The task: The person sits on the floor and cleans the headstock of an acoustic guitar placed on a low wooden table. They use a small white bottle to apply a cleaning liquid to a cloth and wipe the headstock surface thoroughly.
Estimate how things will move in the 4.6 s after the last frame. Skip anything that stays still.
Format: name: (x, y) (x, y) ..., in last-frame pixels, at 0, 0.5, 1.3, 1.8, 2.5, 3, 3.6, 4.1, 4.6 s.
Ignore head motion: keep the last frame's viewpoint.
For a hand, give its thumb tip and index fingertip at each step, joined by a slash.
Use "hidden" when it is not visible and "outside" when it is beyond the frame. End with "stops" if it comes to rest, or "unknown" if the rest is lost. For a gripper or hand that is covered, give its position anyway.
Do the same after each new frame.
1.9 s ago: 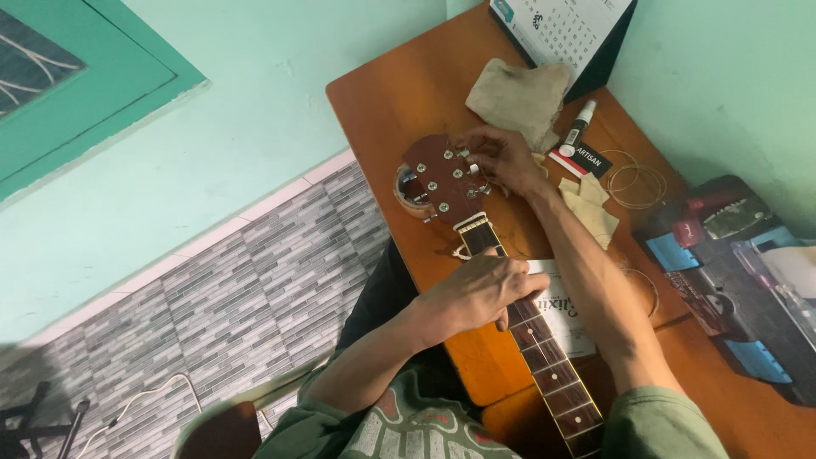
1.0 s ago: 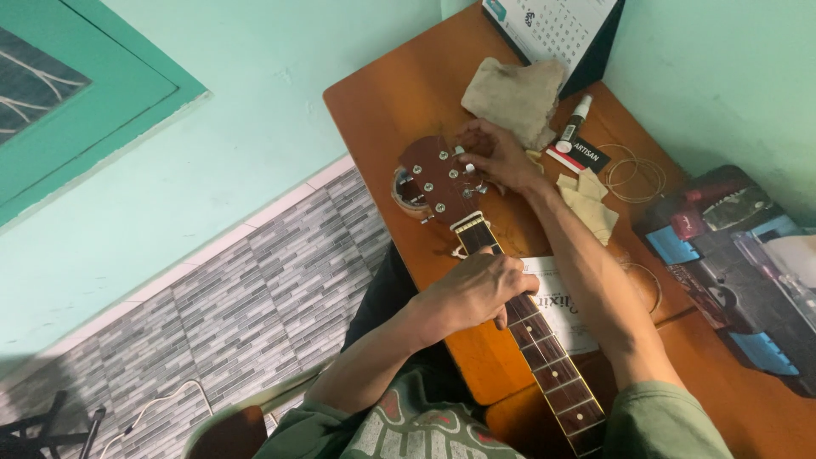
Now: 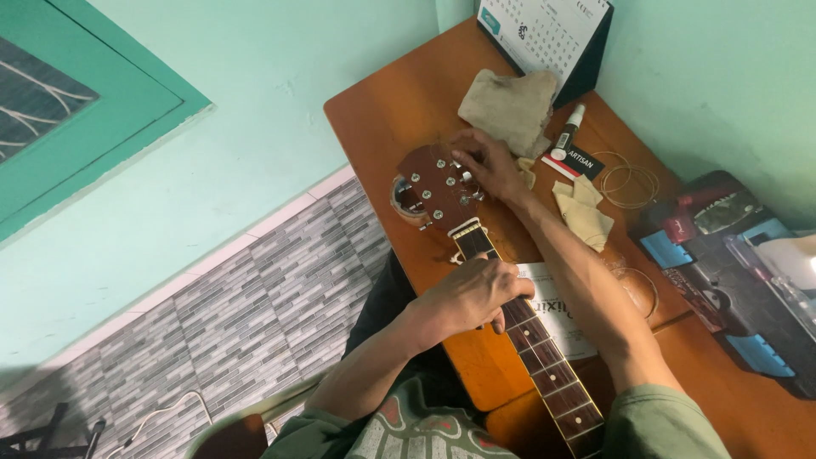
left hand: (499, 323)/(532, 298) (499, 326)/(532, 299) (500, 325)/(529, 297) (499, 328)/(515, 292) stops
right hand: (446, 153)/(445, 136) (454, 155)/(453, 168) (455, 157)/(452, 147) (450, 170)/(450, 149) (459, 147)/(469, 176) (457, 163)/(450, 160) (452, 158)/(457, 169) (453, 161)/(451, 142) (452, 143)/(458, 164)

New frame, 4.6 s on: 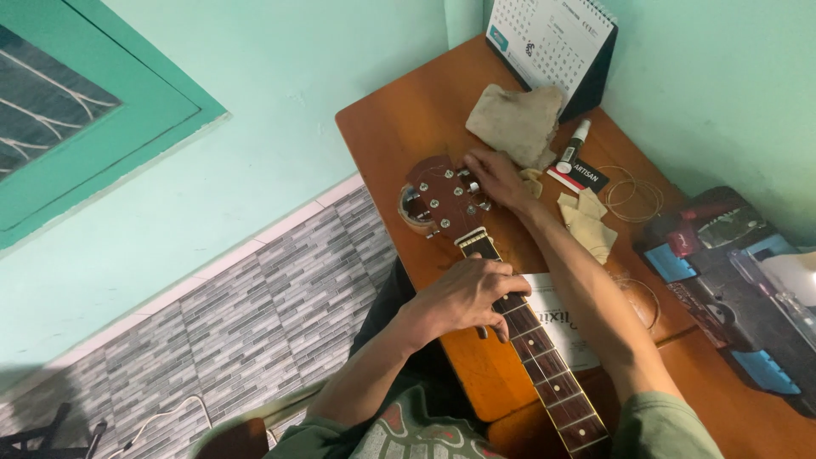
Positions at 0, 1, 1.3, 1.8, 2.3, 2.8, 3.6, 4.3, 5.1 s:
right hand: (459, 153)/(464, 173) (452, 171)/(455, 145) (468, 177)/(455, 166) (456, 182)/(454, 168) (457, 160)/(454, 155) (458, 164)/(457, 146) (454, 174)/(452, 156) (466, 172)/(461, 148) (466, 167)/(460, 149)

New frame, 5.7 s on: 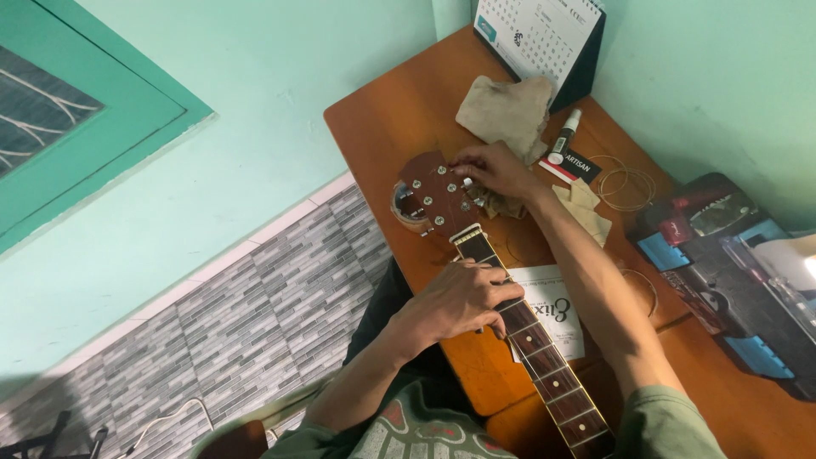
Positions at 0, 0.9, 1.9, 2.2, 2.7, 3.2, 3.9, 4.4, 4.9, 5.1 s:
left hand: (506, 334)/(512, 302) (504, 334)/(510, 300) (505, 336)/(513, 302) (505, 336)/(513, 301) (493, 311)/(492, 272) (489, 349)/(488, 325) (449, 381)/(451, 373) (450, 350)/(457, 341) (476, 284)/(480, 252) (439, 222)/(440, 207)
right hand: (449, 172)/(450, 164) (451, 174)/(447, 162) (455, 175)/(450, 164) (454, 164)/(451, 157) (453, 163)/(465, 176) (449, 160)/(443, 151) (454, 165)/(447, 163) (476, 165)/(476, 142) (486, 192)/(487, 181) (481, 172)/(482, 171)

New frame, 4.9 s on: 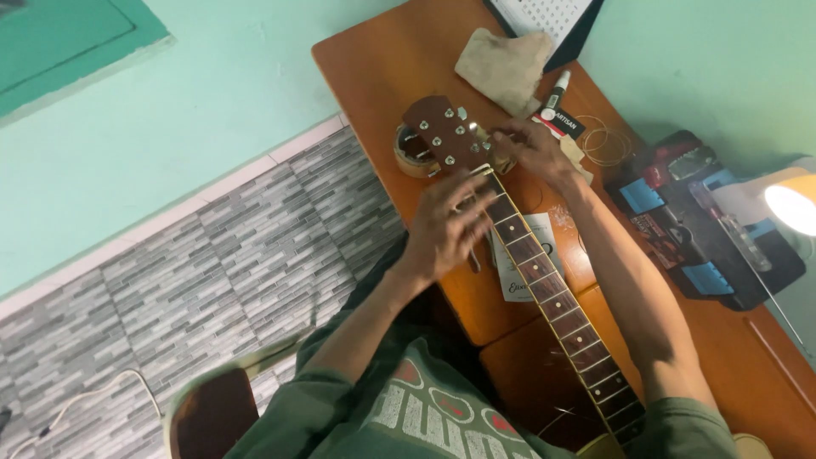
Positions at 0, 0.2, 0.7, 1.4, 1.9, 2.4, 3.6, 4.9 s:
acoustic guitar: (535, 265) (533, 266) (533, 266) (534, 263) (533, 262) (529, 259) (526, 250) (523, 249)
left hand: (492, 222)/(496, 191) (455, 163)/(454, 149) (457, 126)/(458, 124) (474, 161)/(479, 148) (451, 146)/(457, 135) (501, 200)/(493, 191) (509, 220)/(512, 205) (506, 224)/(525, 201)
right hand: (493, 141)/(491, 132) (495, 118)/(492, 119) (507, 102)/(508, 120) (494, 148)/(498, 149) (477, 134)/(472, 121) (473, 126)/(472, 136) (472, 128)/(476, 105) (464, 130)/(463, 120)

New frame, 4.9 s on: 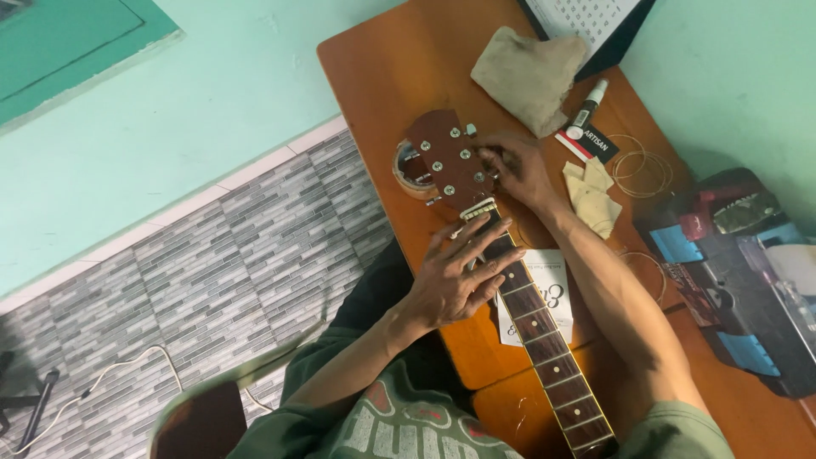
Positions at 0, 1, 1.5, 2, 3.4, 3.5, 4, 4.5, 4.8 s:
right hand: (470, 153)/(469, 140) (483, 155)/(479, 140) (485, 148)/(484, 134) (485, 151)/(478, 144) (485, 154)/(477, 150) (483, 157)/(483, 147) (485, 139)/(483, 158) (485, 150)/(474, 148) (470, 154)/(476, 146)

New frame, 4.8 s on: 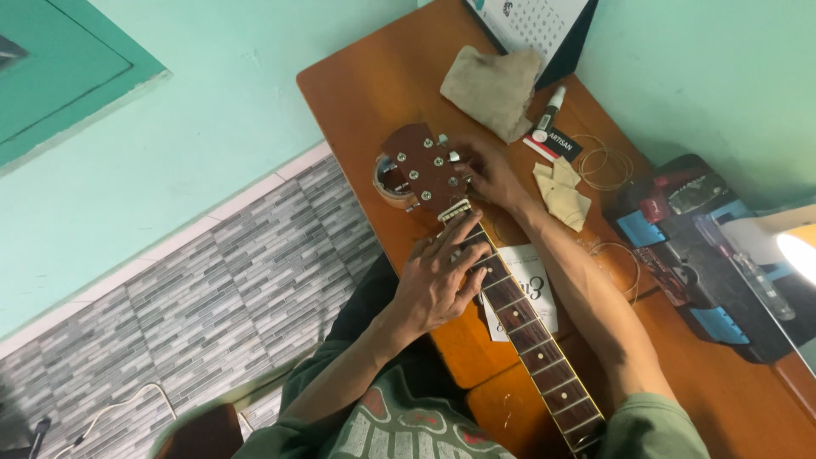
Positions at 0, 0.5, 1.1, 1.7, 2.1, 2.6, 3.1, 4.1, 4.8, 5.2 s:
left hand: (484, 269)/(490, 250) (484, 268)/(489, 248) (483, 268)/(487, 250) (501, 255)/(496, 239) (499, 301)/(526, 265) (506, 302)/(516, 273) stops
right hand: (441, 161)/(447, 153) (456, 153)/(456, 165) (447, 167)/(449, 140) (445, 168)/(437, 152) (451, 156)/(447, 160) (454, 158)/(445, 152) (459, 166)/(446, 148) (449, 168)/(442, 151) (452, 161)/(447, 148) (446, 144)/(459, 170)

